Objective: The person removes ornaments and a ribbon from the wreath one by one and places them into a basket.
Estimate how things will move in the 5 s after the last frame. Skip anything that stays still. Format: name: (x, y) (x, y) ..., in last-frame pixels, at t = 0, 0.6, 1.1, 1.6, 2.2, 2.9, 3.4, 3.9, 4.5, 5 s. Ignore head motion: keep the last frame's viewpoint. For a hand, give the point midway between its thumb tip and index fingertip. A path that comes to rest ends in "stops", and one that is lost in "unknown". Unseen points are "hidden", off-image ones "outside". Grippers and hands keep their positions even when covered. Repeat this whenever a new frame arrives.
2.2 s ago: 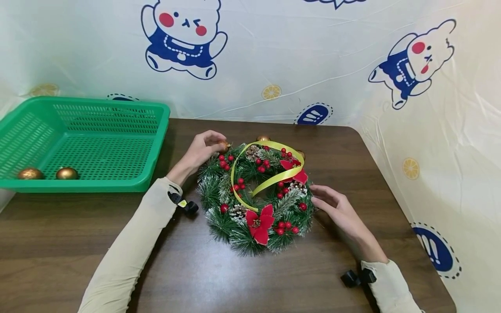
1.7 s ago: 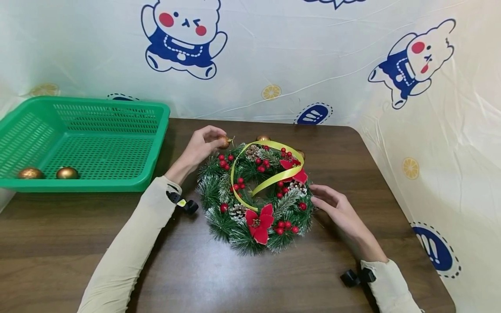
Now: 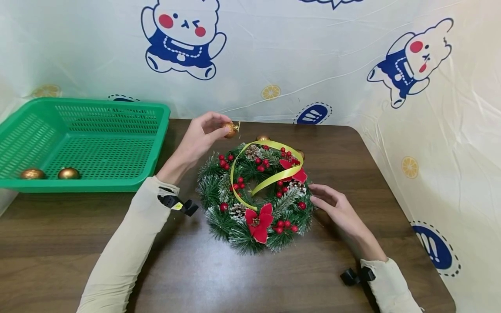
small gold ball ornament: (229, 130) (228, 133) (215, 131) (200, 135) (180, 144) (144, 160) (113, 160) (87, 157) (75, 157) (70, 155)
left hand: (223, 125) (222, 128) (207, 126) (191, 130) (172, 138) (134, 155) (102, 155) (77, 151) (60, 151) (53, 149)

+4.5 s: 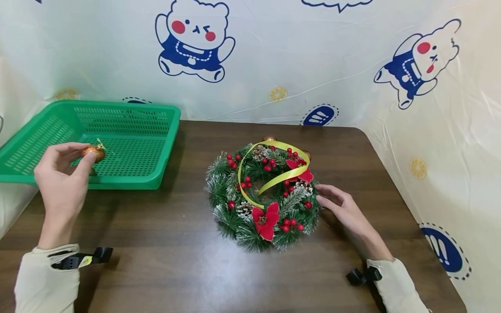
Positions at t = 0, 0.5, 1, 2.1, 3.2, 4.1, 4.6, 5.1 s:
small gold ball ornament: (95, 154) (90, 153) (148, 167) stops
left hand: (80, 149) (74, 147) (76, 149) (77, 148) (80, 147) (140, 144) (161, 142) (186, 135)

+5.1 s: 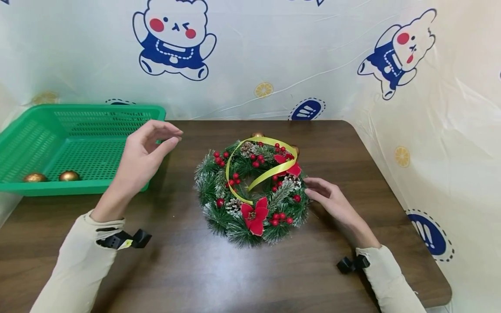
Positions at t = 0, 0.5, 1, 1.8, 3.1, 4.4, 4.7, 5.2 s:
larger gold ball ornament: (258, 136) (258, 136) (258, 136) (258, 136) (258, 136) (257, 136) (253, 137) (242, 142)
left hand: (170, 134) (197, 127) (216, 124) (226, 121) (248, 124) (250, 134) (246, 135) (236, 141)

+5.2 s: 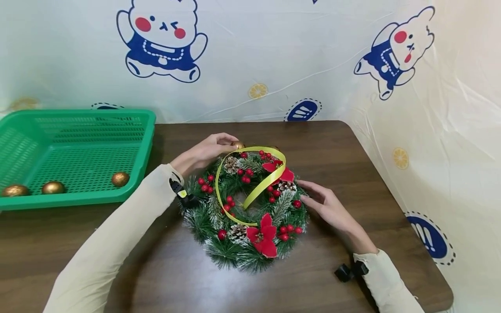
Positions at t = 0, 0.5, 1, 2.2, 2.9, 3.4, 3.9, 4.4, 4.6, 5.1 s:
larger gold ball ornament: (237, 146) (232, 151) (229, 152) (225, 145) (218, 132) (196, 130) (181, 135) (167, 141) (162, 145) (146, 157)
left hand: (230, 145) (224, 148) (220, 150) (215, 141) (206, 129) (185, 127) (168, 132) (153, 139) (148, 144) (130, 157)

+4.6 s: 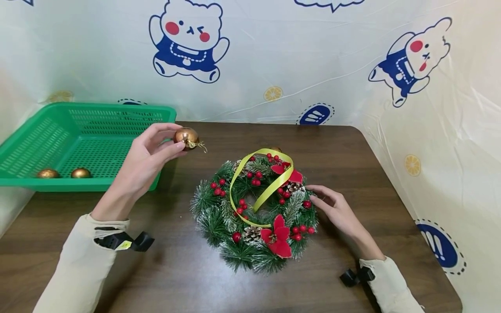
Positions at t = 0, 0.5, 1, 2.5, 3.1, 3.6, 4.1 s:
larger gold ball ornament: (186, 139) (170, 150) (147, 157) (109, 148) (102, 147) (86, 148) (154, 159)
left hand: (173, 137) (157, 148) (136, 156) (94, 150) (85, 150) (72, 148) (71, 148)

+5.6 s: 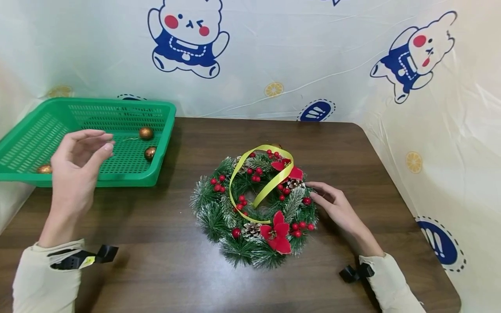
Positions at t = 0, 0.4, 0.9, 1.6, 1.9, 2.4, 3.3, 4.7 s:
left hand: (98, 140) (130, 137) (171, 138) (215, 137) (224, 133) (234, 129) (250, 127) (267, 144)

